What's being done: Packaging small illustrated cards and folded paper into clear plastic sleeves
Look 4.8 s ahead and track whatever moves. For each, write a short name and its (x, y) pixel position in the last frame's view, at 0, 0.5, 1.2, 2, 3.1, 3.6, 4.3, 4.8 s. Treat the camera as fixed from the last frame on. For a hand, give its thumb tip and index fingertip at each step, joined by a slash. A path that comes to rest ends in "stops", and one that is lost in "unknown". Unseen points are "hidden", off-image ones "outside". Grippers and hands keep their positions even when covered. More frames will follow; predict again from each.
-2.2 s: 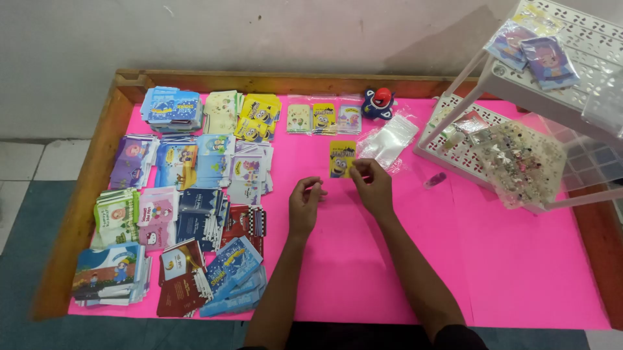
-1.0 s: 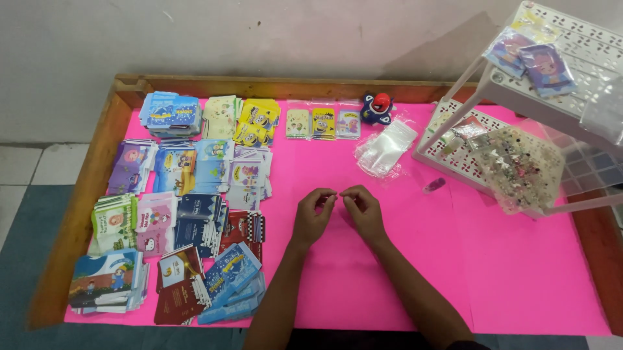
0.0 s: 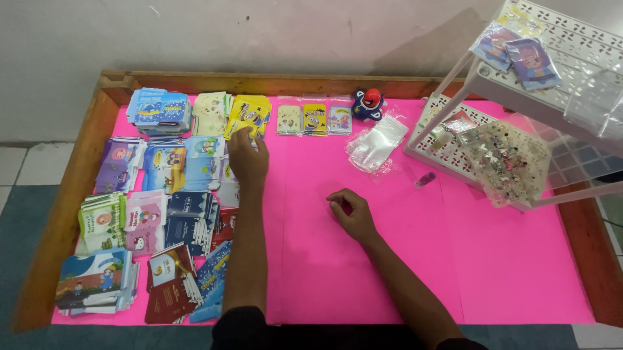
cream illustrated paper envelope: (209, 115) (208, 114) (207, 114) (331, 144) (333, 196) stops
left hand: (252, 137)/(250, 129) (224, 126)/(214, 121) (220, 129)/(209, 124) (321, 166)/(322, 164) (317, 203)/(309, 193) (321, 203)/(317, 200) (320, 217)/(320, 209) (318, 213)/(319, 208)
right hand: (331, 206)/(328, 201) (331, 207)/(327, 203) (333, 206)/(328, 202) (344, 195)/(349, 166) (334, 209)/(341, 191) (331, 218)/(331, 217) (336, 216)/(336, 203) (347, 210)/(345, 195)

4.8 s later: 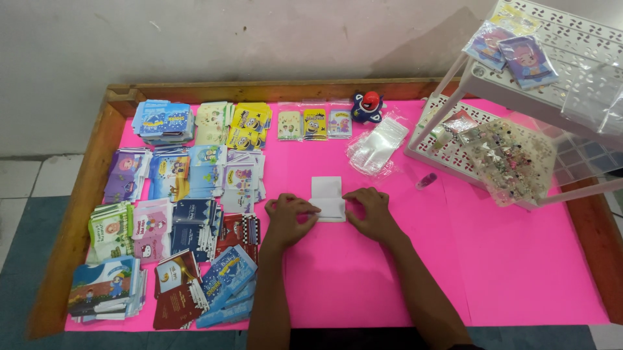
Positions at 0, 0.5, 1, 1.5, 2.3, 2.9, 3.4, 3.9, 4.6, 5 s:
small purple glue stick: (426, 181) (426, 181) (426, 181) (426, 181) (426, 181) (426, 181) (428, 180) (374, 190) (336, 218) (350, 209)
left hand: (318, 218)/(319, 213) (331, 218)/(320, 211) (330, 218)/(320, 211) (327, 219)/(320, 211) (316, 199)/(310, 191) (318, 201)/(311, 185) (316, 201)/(315, 196) (315, 200)/(314, 193) stops
right hand: (347, 214)/(345, 199) (342, 215)/(344, 208) (343, 218)/(344, 213) (341, 218)/(343, 202) (341, 217)/(343, 205) (346, 212)/(342, 197) (418, 179)/(431, 175) (360, 195)/(369, 186) (329, 221)/(328, 213) (342, 211)/(346, 203)

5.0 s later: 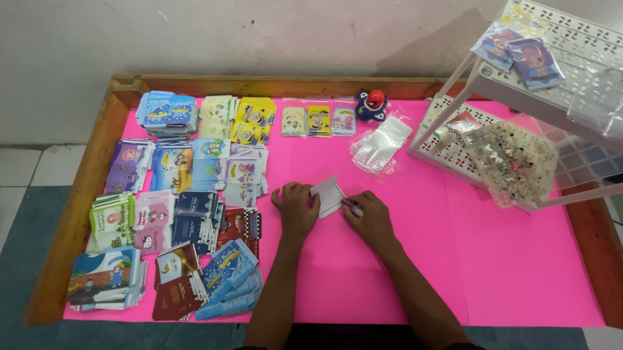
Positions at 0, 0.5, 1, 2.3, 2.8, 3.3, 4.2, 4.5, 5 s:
cream illustrated paper envelope: (327, 196) (327, 196) (326, 196) (328, 196) (330, 196) (336, 204) (341, 201) (332, 205) (330, 206)
small purple glue stick: (352, 207) (343, 213) (351, 200) (345, 214) (378, 183) (429, 178) (420, 183) stops
left hand: (316, 195)/(314, 189) (316, 196)/(312, 189) (316, 195)/(311, 189) (317, 195)/(313, 190) (319, 196)/(314, 190) (340, 219)/(342, 200) (341, 209)/(342, 199) (332, 213)/(333, 201) (323, 217)/(321, 202)
right hand: (344, 209)/(348, 201) (335, 215)/(338, 207) (342, 202)/(344, 193) (338, 217)/(339, 209) (372, 190)/(374, 179) (417, 180)/(433, 171) (346, 203)/(340, 191) (343, 209)/(335, 193) (342, 215)/(340, 194)

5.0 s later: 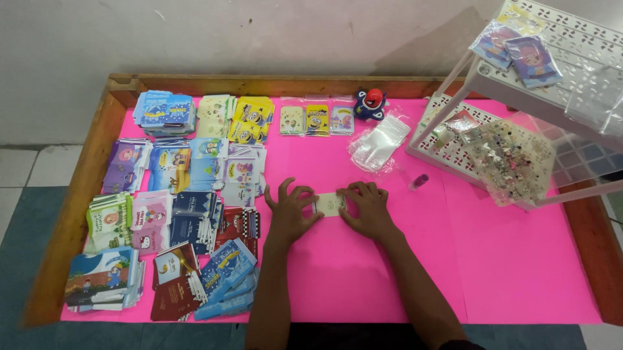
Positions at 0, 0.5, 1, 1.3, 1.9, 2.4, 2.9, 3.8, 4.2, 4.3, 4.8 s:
cream illustrated paper envelope: (329, 204) (332, 201) (329, 190) (336, 194) (332, 190) (332, 191) (346, 208) (354, 198) (344, 207) (346, 205) (353, 192)
clear plastic sleeve: hidden hidden hidden hidden (382, 138) (378, 144) (348, 189) (343, 186) (341, 187) (342, 191) (332, 189)
left hand: (322, 215)/(319, 200) (328, 209)/(331, 206) (324, 195)/(328, 208) (329, 199)/(334, 207) (329, 196)/(326, 207) (328, 196)/(326, 207) (341, 212)/(340, 215) (335, 197)/(336, 188) (337, 205)/(333, 193) (332, 198)/(333, 194) (313, 188)/(312, 178)
right hand: (341, 212)/(339, 192) (335, 206)/(339, 204) (334, 204)/(341, 191) (346, 194)/(348, 198) (365, 162)/(372, 153) (375, 149)/(376, 150) (347, 181)/(342, 190) (359, 194)/(357, 188) (346, 207)/(347, 204) (348, 206)/(350, 204) (356, 187)/(357, 189)

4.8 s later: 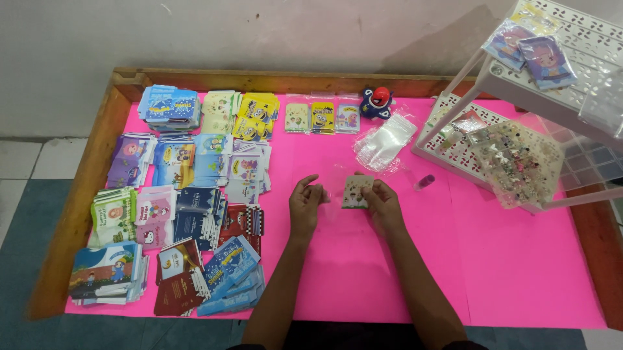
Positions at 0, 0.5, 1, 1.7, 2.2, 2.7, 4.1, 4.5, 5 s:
cream illustrated paper envelope: (357, 192) (355, 196) (348, 200) (381, 174) (361, 199) (358, 195) (361, 184) stops
clear plastic sleeve: (337, 188) (343, 187) (346, 201) (341, 204) (346, 205) (344, 205) (347, 216) stops
left hand: (317, 186)/(317, 177) (333, 194)/(334, 191) (333, 195)/(339, 193) (341, 200)/(343, 198) (340, 199)/(345, 192) (345, 204)/(347, 193) (345, 202)/(350, 204) (347, 204)/(350, 203) (344, 202)/(347, 199)
right hand: (361, 186)/(362, 189) (356, 191)/(359, 194) (350, 198)/(351, 200) (392, 175)/(390, 174) (368, 195)/(359, 189) (364, 191)/(360, 184) (366, 182)/(367, 186) (369, 181)/(369, 184) (370, 180)/(372, 184)

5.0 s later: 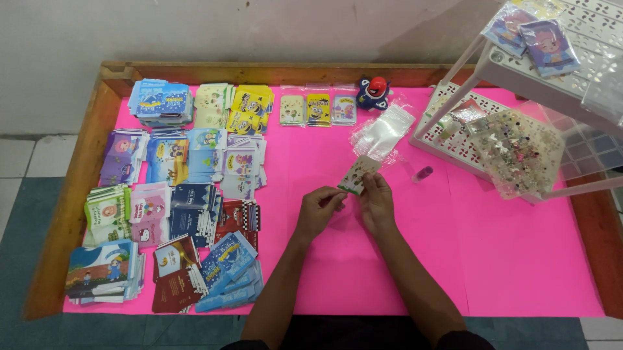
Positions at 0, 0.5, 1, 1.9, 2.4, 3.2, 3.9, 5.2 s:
cream illustrated paper envelope: (358, 175) (355, 178) (343, 185) (339, 204) (340, 202) (328, 181) (285, 109) (287, 109)
clear plastic sleeve: (345, 208) (344, 207) (340, 204) (339, 201) (340, 197) (328, 177) (286, 104) (287, 106)
left hand: (342, 197)/(345, 194) (339, 194)/(343, 191) (338, 194)/(341, 193) (336, 191)/(338, 188) (339, 193)/(336, 178) (319, 181)/(319, 176) (302, 179)/(308, 176) (329, 191)/(332, 187)
right hand: (368, 174)/(370, 178) (361, 174)/(365, 179) (344, 182)/(349, 186) (340, 196)/(344, 184) (344, 193)/(346, 187) (342, 190)/(345, 186) (296, 122)/(298, 115) (337, 191)/(332, 188)

